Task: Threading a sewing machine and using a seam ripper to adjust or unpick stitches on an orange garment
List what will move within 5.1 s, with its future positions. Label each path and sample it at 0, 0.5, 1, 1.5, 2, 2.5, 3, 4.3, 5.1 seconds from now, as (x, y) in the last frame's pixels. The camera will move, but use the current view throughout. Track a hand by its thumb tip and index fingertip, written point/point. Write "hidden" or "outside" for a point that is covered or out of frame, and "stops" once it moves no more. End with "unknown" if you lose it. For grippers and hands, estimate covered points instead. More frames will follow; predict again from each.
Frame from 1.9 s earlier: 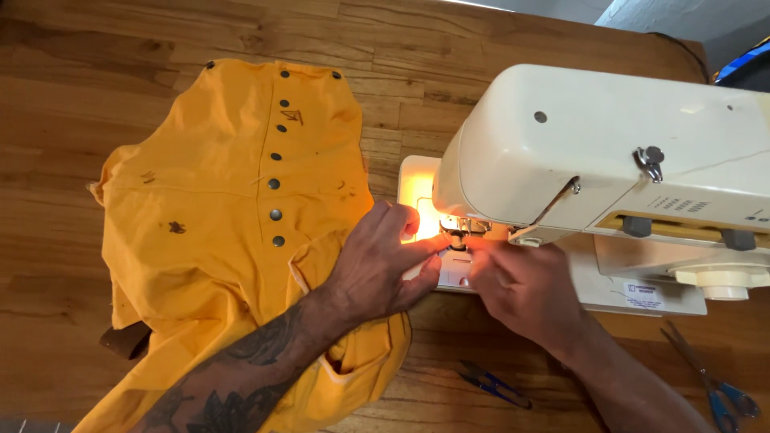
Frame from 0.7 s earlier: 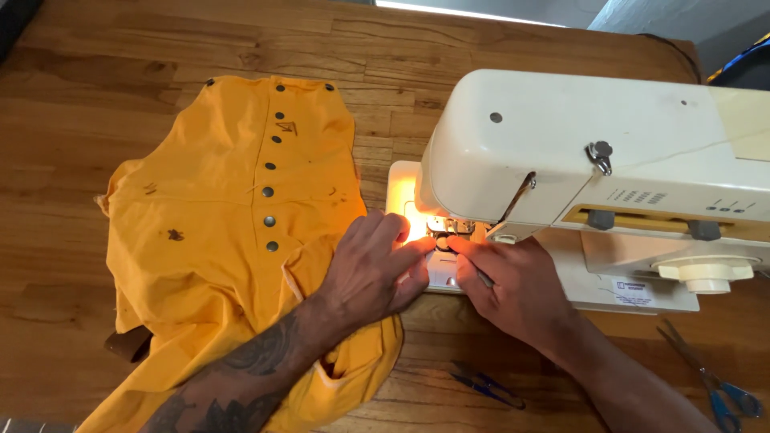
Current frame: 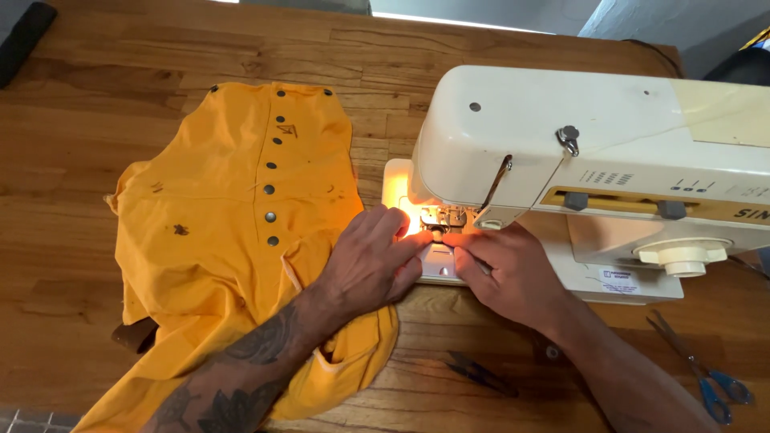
small bobbin: (552, 352) (552, 352) (558, 355) (486, 303) (443, 256) (436, 238) stops
left hand: (414, 248)/(424, 241) (414, 248)/(413, 233) (472, 317)/(475, 292) (462, 325)/(476, 313) (431, 286)/(417, 260) (429, 258)/(426, 258) (430, 254)/(429, 258) (409, 241)/(400, 258) (394, 215)/(394, 215)
right hand: (457, 248)/(446, 243) (607, 293)/(587, 286) (549, 366)/(553, 347) (490, 309)/(482, 286) (445, 264)/(446, 252) (448, 249)/(450, 249) (447, 235)/(446, 240) (463, 250)/(443, 253) (478, 241)/(453, 243)

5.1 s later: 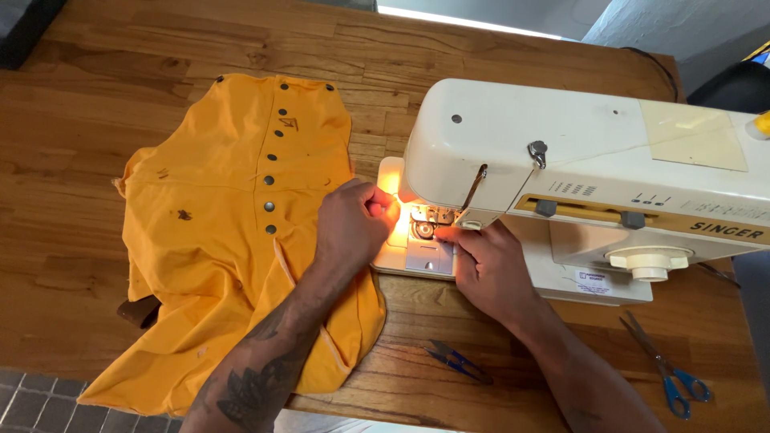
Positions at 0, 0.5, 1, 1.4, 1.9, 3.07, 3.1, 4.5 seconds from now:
metal bobbin cover slide plate: (428, 259) (428, 259) (428, 259) (428, 259) (424, 257) (426, 238) stops
left hand: (386, 209)/(386, 209) (382, 202)/(381, 202) (406, 239)/(406, 241) (388, 221)/(393, 209) (402, 204)/(380, 174) (392, 204)/(379, 180) (392, 204)/(379, 180) (403, 226)/(412, 206)
right hand: (462, 237)/(438, 239) (445, 248)/(434, 240) (433, 246)/(430, 239) (437, 249)/(432, 241) (430, 269)/(433, 263) (430, 249)/(434, 247) (429, 250)/(434, 247) (593, 243)/(608, 221)

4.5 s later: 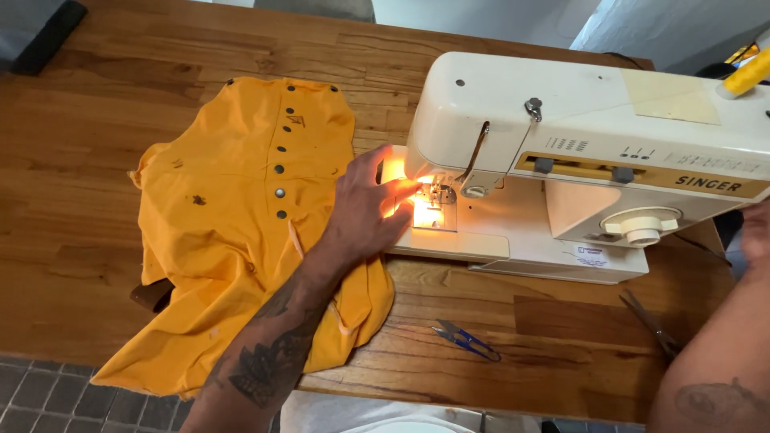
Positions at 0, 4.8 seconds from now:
left hand: (409, 205)/(417, 187) (390, 170)/(408, 151)

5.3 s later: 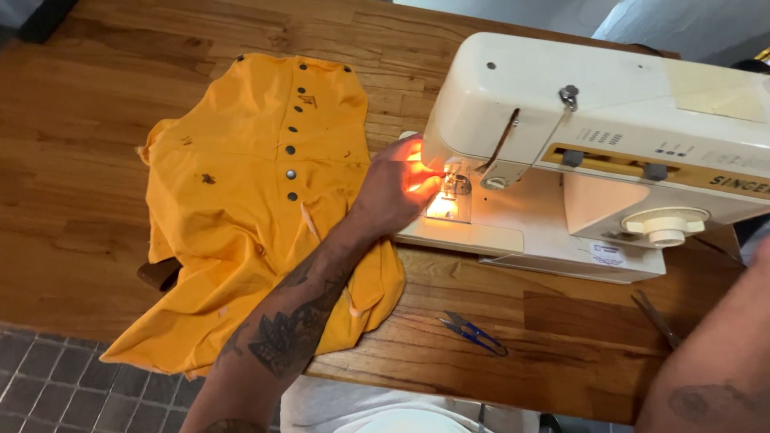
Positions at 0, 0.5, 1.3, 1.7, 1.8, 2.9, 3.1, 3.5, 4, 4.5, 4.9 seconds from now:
blue thread snips: (473, 333) (473, 333) (473, 333) (473, 333) (473, 333) (482, 324) (511, 248) (476, 204) (470, 197) stops
left hand: (438, 184)/(438, 176) (434, 181)/(435, 172) (407, 146)/(420, 134) (433, 182)/(412, 113) (424, 186)/(415, 118) (412, 172)/(412, 175) (419, 174)/(426, 169) stops

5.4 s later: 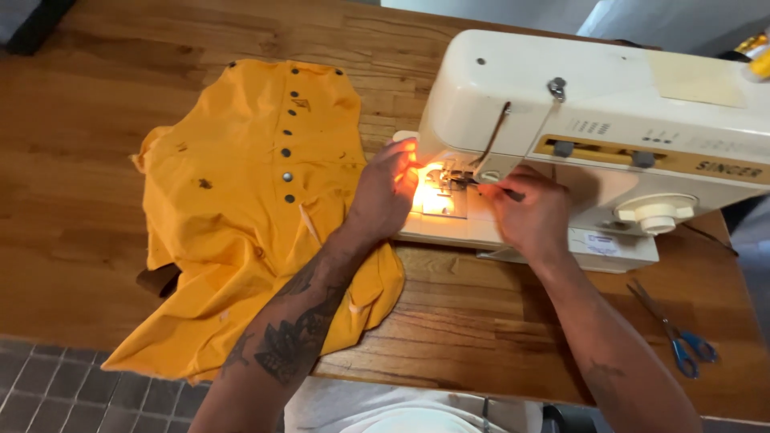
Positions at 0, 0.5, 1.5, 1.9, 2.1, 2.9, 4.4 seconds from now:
left hand: (419, 166)/(424, 161) (414, 165)/(424, 152) (412, 165)/(419, 156) (413, 166)/(419, 157) (416, 169)/(418, 160) (435, 171)/(427, 148) (361, 149)/(356, 153)
right hand: (485, 187)/(492, 188) (495, 165)/(502, 162) (491, 190)/(501, 181) (482, 187)/(501, 188) (484, 182)/(507, 185) (483, 152)/(492, 146) (486, 172)/(500, 166)

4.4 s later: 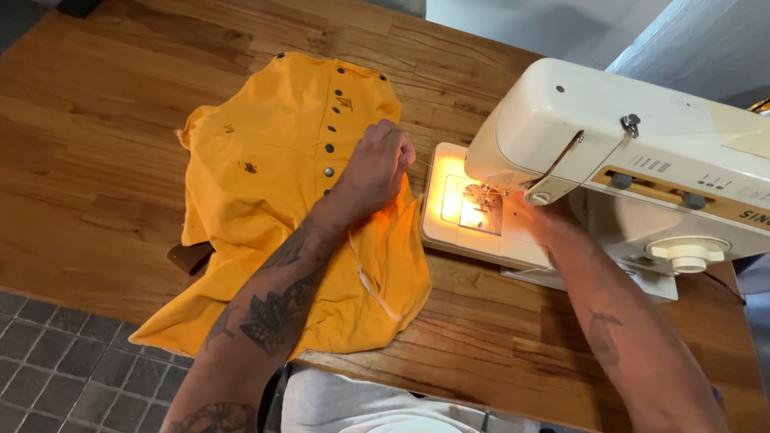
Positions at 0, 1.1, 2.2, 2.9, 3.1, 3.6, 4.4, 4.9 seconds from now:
left hand: (407, 156)/(402, 160) (471, 187)/(462, 169) (453, 189)/(455, 186) (476, 209)/(464, 189) (467, 188)/(454, 187) (431, 173)/(448, 168) (465, 204)/(454, 212) (445, 200)/(441, 204)
right hand: (522, 195)/(536, 190) (482, 241)/(515, 211) (428, 259)/(450, 214) (445, 293)/(460, 250) (450, 295)/(462, 253) (486, 283)/(498, 242) (523, 272)/(537, 231) (521, 273)/(536, 231)

